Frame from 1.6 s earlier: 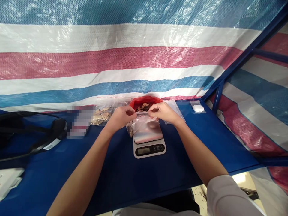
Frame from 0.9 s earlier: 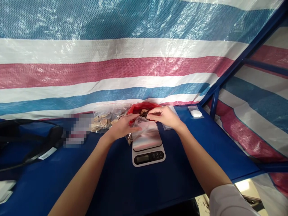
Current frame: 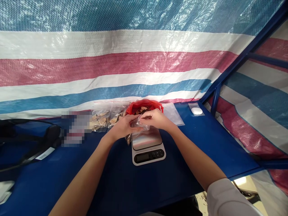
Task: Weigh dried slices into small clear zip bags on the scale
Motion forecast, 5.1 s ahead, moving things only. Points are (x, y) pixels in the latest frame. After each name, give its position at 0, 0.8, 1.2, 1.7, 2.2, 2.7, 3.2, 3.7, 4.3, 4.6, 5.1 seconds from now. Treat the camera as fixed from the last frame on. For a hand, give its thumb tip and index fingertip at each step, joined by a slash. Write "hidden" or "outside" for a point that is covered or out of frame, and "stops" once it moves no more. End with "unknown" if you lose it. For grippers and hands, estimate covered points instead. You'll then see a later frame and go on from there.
clear zip bag: (140, 127) (139, 121) (135, 112) (137, 105) (143, 100) (142, 101) (143, 100) (145, 98) (142, 99) stops
left hand: (144, 129)/(143, 118) (140, 125)/(136, 120) (133, 117)/(128, 114) (136, 106)/(130, 102) (143, 99)/(138, 94) (142, 97)/(137, 97) (141, 91)/(138, 96) (145, 89)/(141, 94) (140, 93)/(136, 97) (140, 94)/(137, 98) (139, 91)/(136, 97)
right hand: (141, 121)/(139, 123) (145, 113)/(144, 116) (150, 103)/(148, 105) (150, 100)/(147, 100) (154, 99)/(152, 100) (151, 103)/(149, 103) (152, 104)/(149, 104) (153, 103)/(151, 104) (151, 104)/(149, 105) (151, 103)/(149, 103) (152, 102)/(150, 102)

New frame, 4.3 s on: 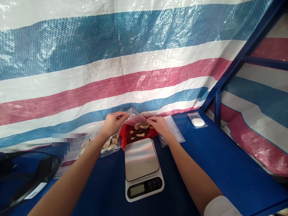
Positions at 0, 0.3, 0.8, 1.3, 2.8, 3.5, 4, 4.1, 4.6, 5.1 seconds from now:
clear zip bag: (136, 118) (135, 117) (134, 117) (133, 117) (128, 118) (128, 125) (135, 139) (137, 141) (137, 152) (133, 158)
left hand: (131, 115)/(130, 117) (131, 116)/(130, 118) (130, 113)/(129, 118) (127, 112)/(126, 117) (119, 114)/(118, 120) (120, 119)/(119, 121) (122, 137)/(125, 135) (122, 141)/(126, 139) (120, 145)/(123, 145) (134, 145)/(136, 142)
right hand: (147, 121)/(145, 122) (147, 120)/(145, 119) (146, 119)/(145, 120) (146, 120)/(144, 121) (141, 123)/(141, 124) (140, 121)/(141, 120) (147, 137)/(148, 132) (148, 139)/(149, 134) (150, 142)/(150, 136) (144, 147)/(143, 142)

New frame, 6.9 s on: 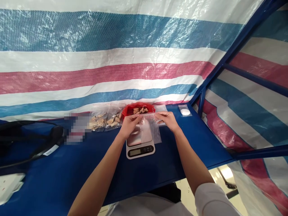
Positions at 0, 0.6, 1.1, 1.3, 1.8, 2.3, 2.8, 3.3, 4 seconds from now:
clear zip bag: (150, 128) (164, 113) (162, 114) stops
left hand: (144, 116)/(144, 122) (164, 123)/(165, 122) (165, 128)/(164, 124) (165, 127)/(165, 124) (165, 127)/(164, 124) (165, 128)/(164, 124) (150, 125)/(150, 121) (122, 135)/(123, 129) (123, 138)/(122, 128)
right hand: (155, 115)/(153, 115) (167, 103)/(167, 105) (164, 105)/(163, 104) (165, 106)/(162, 104) (158, 114)/(154, 112) (158, 113)/(154, 111) (161, 120)/(157, 118) (156, 134)/(154, 128) (156, 134)/(153, 127)

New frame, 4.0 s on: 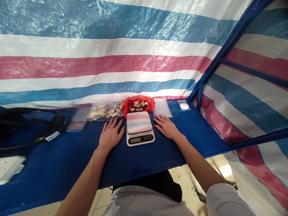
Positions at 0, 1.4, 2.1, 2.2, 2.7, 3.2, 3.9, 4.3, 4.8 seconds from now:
clear zip bag of dried slices: (99, 111) (99, 111) (99, 110) (99, 111) (105, 107) (123, 111) (129, 118) stops
left hand: (123, 128)/(122, 120) (106, 112)/(108, 105) (105, 110)/(107, 108) (104, 110)/(106, 108) (105, 106)/(107, 104) (125, 114)/(124, 111) (127, 117)/(125, 115) (118, 113)/(116, 109) (134, 105)/(132, 112)
right hand: (156, 125)/(153, 119) (154, 120)/(150, 117) (153, 121)/(150, 118) (153, 121)/(150, 118) (154, 119)/(150, 116) (141, 113)/(137, 108) (141, 113)/(140, 111) (138, 113)/(137, 111) (135, 112)/(132, 111)

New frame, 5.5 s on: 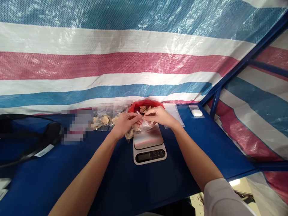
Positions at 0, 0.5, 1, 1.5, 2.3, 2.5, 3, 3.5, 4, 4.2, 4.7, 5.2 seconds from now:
clear zip bag of dried slices: (139, 126) (139, 126) (139, 125) (139, 126) (140, 124) (141, 123) (139, 129) (139, 129) (139, 123) (137, 118) (133, 108) (132, 101)
left hand: (145, 116)/(144, 121) (145, 117)/(143, 122) (140, 116)/(138, 121) (140, 117)/(139, 121) (140, 120)/(137, 110) (144, 127)/(140, 110) (143, 124)/(141, 111) (143, 124)/(141, 111) (141, 125)/(138, 116) (138, 125)/(134, 120) (131, 113)/(125, 114) (130, 101)/(124, 99)
right hand: (142, 119)/(143, 121) (145, 117)/(146, 120) (144, 116)/(143, 117) (144, 118)/(145, 121) (147, 117)/(147, 120) (149, 114)/(147, 117) (139, 119)/(140, 121) (138, 119)/(139, 121) (142, 116)/(141, 116) (146, 114)/(145, 114) (149, 103)/(147, 102) (146, 99)/(145, 100)

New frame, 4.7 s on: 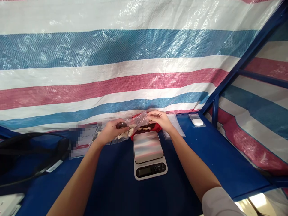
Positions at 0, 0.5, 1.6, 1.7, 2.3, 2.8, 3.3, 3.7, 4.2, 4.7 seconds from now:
clear zip bag of dried slices: (134, 123) (132, 116) (135, 113) stops
left hand: (132, 128)/(127, 128) (130, 117)/(125, 114) (132, 105)/(130, 111) (132, 106)/(130, 111) (130, 112)/(127, 115) (132, 108)/(129, 111) (131, 107)/(128, 110) (132, 106)/(128, 111) (133, 108)/(130, 111) (132, 109)/(129, 114)

